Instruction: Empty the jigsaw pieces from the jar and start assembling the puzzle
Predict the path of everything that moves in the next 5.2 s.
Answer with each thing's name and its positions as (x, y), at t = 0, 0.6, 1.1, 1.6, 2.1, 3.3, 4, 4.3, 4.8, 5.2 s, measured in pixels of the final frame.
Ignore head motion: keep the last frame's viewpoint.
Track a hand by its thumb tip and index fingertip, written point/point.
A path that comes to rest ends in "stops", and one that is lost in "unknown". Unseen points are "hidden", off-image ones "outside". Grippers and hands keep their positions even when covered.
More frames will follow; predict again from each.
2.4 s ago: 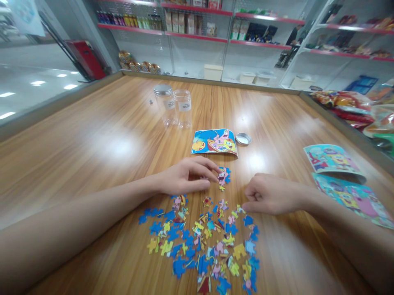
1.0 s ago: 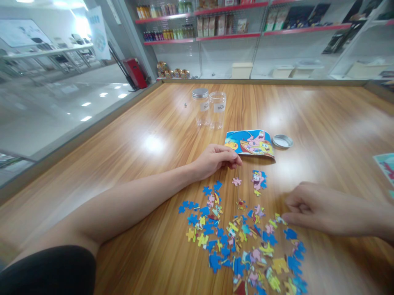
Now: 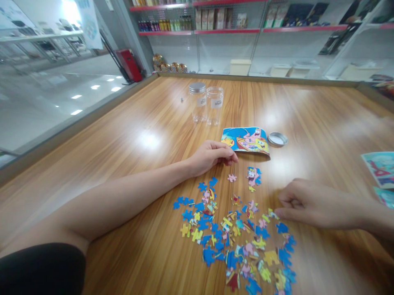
left hand: (234, 154)/(236, 161) (235, 156)/(236, 163) (241, 176)/(247, 181) (238, 184)/(248, 188) stops
right hand: (276, 213)/(302, 217) (275, 212)/(301, 216) (249, 220)/(254, 224) (235, 262)/(229, 253) (260, 245)/(248, 245) (271, 239)/(263, 246) (275, 286)/(278, 258) (271, 278)/(279, 250) (269, 240)/(288, 233) (271, 200)/(293, 210)

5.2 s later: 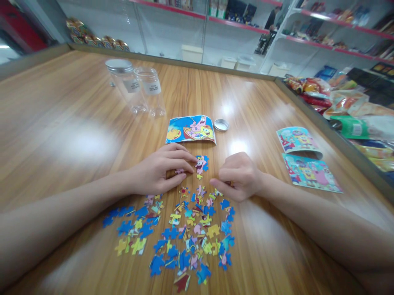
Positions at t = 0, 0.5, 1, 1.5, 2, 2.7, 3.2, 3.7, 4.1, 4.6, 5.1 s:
right hand: (212, 183)/(231, 186) (176, 272)/(174, 255) (182, 261)/(190, 256) (180, 252)/(178, 246) (179, 260)/(181, 241) (183, 257)/(178, 244) (181, 255)/(184, 241) (183, 253)/(183, 242) (182, 250)/(193, 244) (182, 253)/(188, 245) (199, 212)/(199, 215)

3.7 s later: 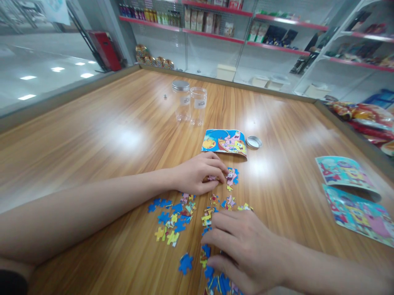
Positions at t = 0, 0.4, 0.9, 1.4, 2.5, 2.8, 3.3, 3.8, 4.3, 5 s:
left hand: (216, 181)/(227, 187) (216, 181)/(227, 186) (217, 181)/(226, 187) (218, 181)/(226, 187) (217, 181)/(226, 186) (216, 181)/(225, 187) (217, 181)/(226, 187) (217, 181)/(225, 187) (218, 164)/(224, 167) (218, 166)/(223, 170)
right hand: (211, 259)/(210, 248) (211, 256)/(220, 254) (210, 258)/(214, 253) (230, 222)/(229, 226) (241, 246)/(219, 244) (236, 242)/(215, 239) (231, 236)/(212, 234) (229, 232)/(211, 233) (228, 236)/(206, 235) (239, 204)/(226, 199)

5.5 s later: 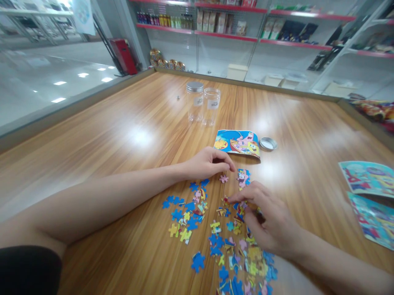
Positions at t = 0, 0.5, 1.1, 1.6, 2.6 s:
pink jigsaw piece: (223, 179) (223, 179) (231, 178) (238, 177) (237, 176)
left hand: (231, 168)/(235, 172) (231, 181)/(242, 183) (228, 177)/(235, 181) (226, 183)/(241, 187) (226, 179)/(239, 186)
right hand: (249, 209)/(236, 201) (231, 204)/(226, 203) (231, 203)/(230, 201) (235, 200)/(230, 202) (233, 203)/(233, 200)

